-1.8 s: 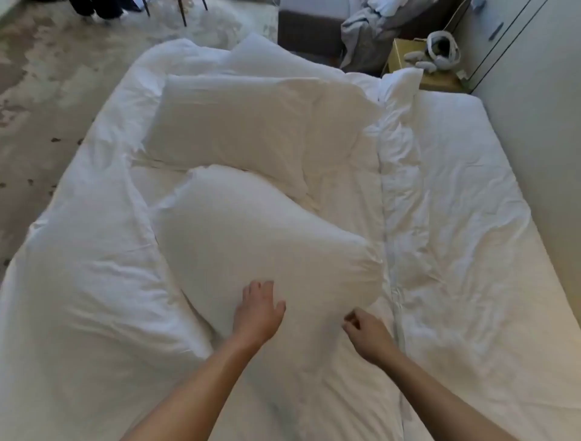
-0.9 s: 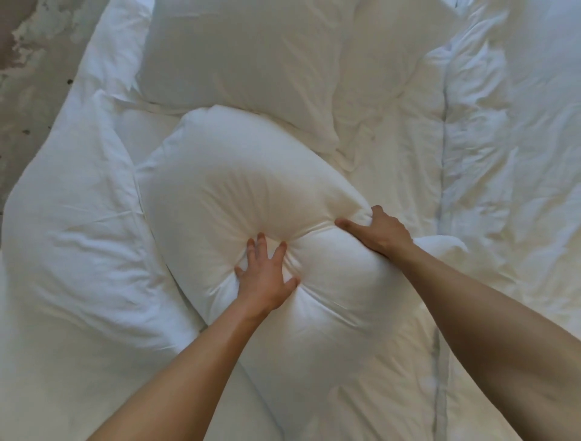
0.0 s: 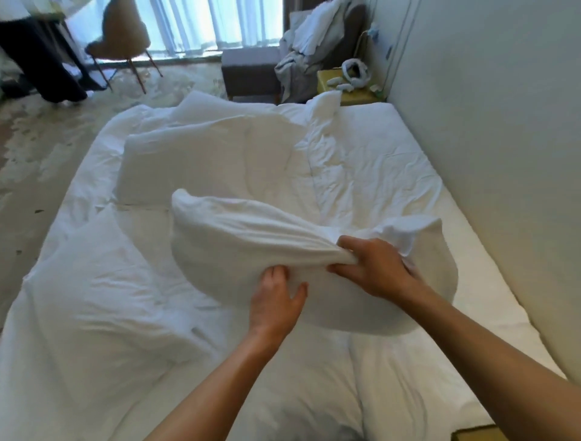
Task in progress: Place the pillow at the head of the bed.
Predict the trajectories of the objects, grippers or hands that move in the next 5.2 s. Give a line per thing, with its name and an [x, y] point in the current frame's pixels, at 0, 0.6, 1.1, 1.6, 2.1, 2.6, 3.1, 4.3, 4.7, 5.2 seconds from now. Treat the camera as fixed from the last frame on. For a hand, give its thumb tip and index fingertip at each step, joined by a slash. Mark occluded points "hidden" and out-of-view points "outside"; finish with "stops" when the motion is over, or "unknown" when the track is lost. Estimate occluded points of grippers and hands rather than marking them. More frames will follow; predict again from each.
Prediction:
plump white pillow: [309, 264] [378, 304] [378, 311] [403, 326] [349, 388] [316, 403] [312, 387] [289, 384] [271, 378] [310, 396]
left hand: [307, 284]/[288, 274] [350, 308]/[339, 270] [337, 301]/[327, 265] [341, 291]/[332, 298] [283, 332]/[270, 339] [250, 352]/[249, 352] [234, 331]/[236, 334] [226, 316]/[224, 325] [211, 320]/[200, 338] [222, 300]/[219, 318]
right hand: [331, 268]/[344, 259] [417, 325]/[434, 316] [371, 306]/[385, 309] [389, 308]/[413, 318] [348, 334]/[372, 343] [371, 346]/[393, 351] [387, 319]/[393, 319] [389, 315]/[397, 329] [372, 325]/[380, 321] [421, 309]/[416, 307]

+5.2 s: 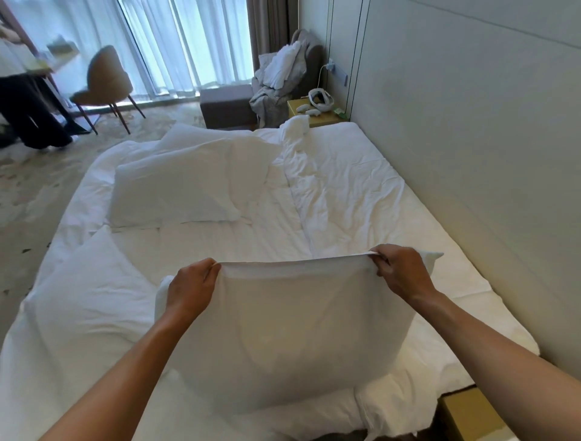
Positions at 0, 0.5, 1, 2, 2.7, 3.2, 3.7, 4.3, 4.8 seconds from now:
plump white pillow: [290, 327] [345, 269] [459, 275] [474, 282] [463, 290] [467, 290] [465, 276] [444, 272] [464, 260]
left hand: [215, 265]/[214, 280] [302, 195]/[302, 208] [480, 176]/[468, 182] [502, 158]/[492, 167] [464, 183]/[461, 187] [449, 176]/[444, 178] [451, 147]/[446, 153] [447, 142]/[443, 149] [484, 127]/[484, 131]
right hand: [374, 257]/[371, 257] [508, 219]/[502, 224] outside outside outside outside outside outside/[579, 240] outside

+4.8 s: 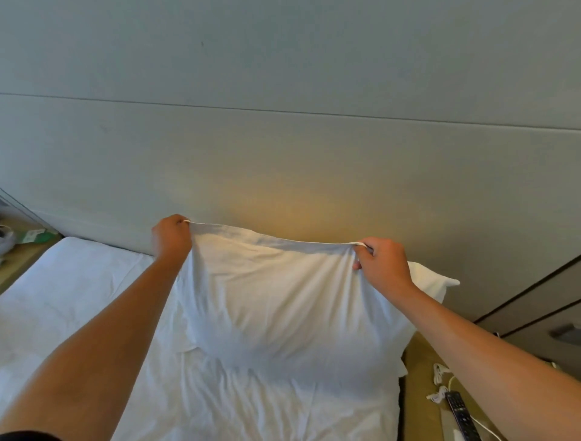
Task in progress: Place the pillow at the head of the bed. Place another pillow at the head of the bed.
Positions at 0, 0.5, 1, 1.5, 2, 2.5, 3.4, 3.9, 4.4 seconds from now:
plump white pillow: [295, 309] [297, 297] [273, 285] stops
left hand: [181, 226]/[188, 225] [303, 313]/[280, 292] [343, 327]/[318, 302] [417, 394]/[389, 376] outside unknown
right hand: [360, 247]/[359, 264] [357, 278]/[355, 252] [395, 331]/[382, 301] [472, 390]/[456, 360] outside unknown

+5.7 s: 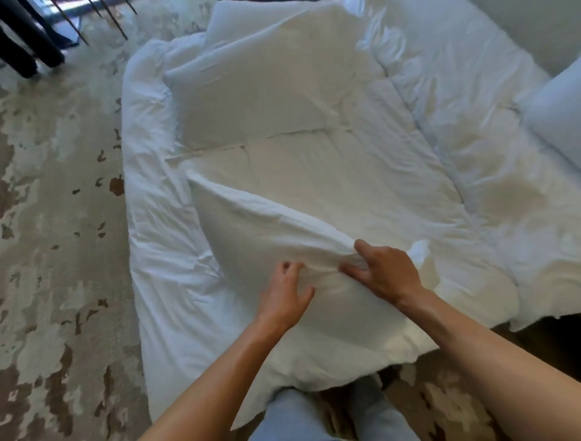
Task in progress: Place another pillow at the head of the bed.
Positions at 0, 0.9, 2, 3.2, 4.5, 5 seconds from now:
flatter white pillow: [304, 264] [426, 303] [402, 300] outside outside outside
left hand: [314, 286]/[304, 261] [413, 294]/[409, 267] [392, 260]/[386, 259] outside outside outside
right hand: [342, 268]/[364, 259] [463, 302]/[473, 287] [498, 297]/[510, 311] outside outside outside

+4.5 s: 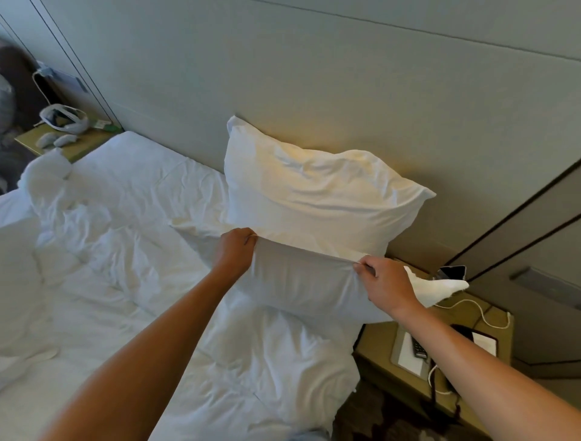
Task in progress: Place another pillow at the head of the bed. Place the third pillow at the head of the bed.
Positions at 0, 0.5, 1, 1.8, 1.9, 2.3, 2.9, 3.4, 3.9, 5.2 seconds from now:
flatter white pillow: [304, 277] [285, 286] [286, 286] [273, 293] [270, 293] [267, 285] [286, 282] [278, 279] [271, 273] [271, 273]
left hand: [250, 235]/[254, 244] [228, 212]/[232, 217] [238, 210]/[240, 215] [206, 227]/[213, 232] [199, 229]/[205, 234] [206, 207]/[212, 212] [270, 233]/[250, 211] [297, 261]/[279, 241] [327, 276]/[304, 260] outside
right hand: [355, 263]/[354, 276] [317, 247]/[316, 259] [312, 242]/[319, 250] [300, 263]/[308, 272] [295, 268]/[302, 276] [299, 248]/[305, 257] [320, 221]/[323, 231] [332, 271]/[335, 251] [353, 279]/[349, 256] outside

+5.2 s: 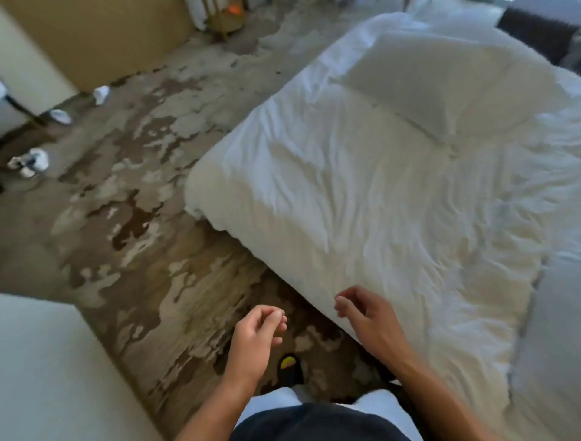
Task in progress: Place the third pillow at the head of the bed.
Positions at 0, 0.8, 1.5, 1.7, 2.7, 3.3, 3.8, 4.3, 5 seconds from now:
left hand: [276, 313]/[286, 316] [133, 156]/[142, 156] [59, 94]/[65, 96] [77, 56]/[81, 58] outside outside outside outside outside
right hand: [339, 299]/[335, 305] [201, 178]/[193, 177] [92, 85]/[88, 86] [108, 69]/[106, 71] outside outside outside outside outside

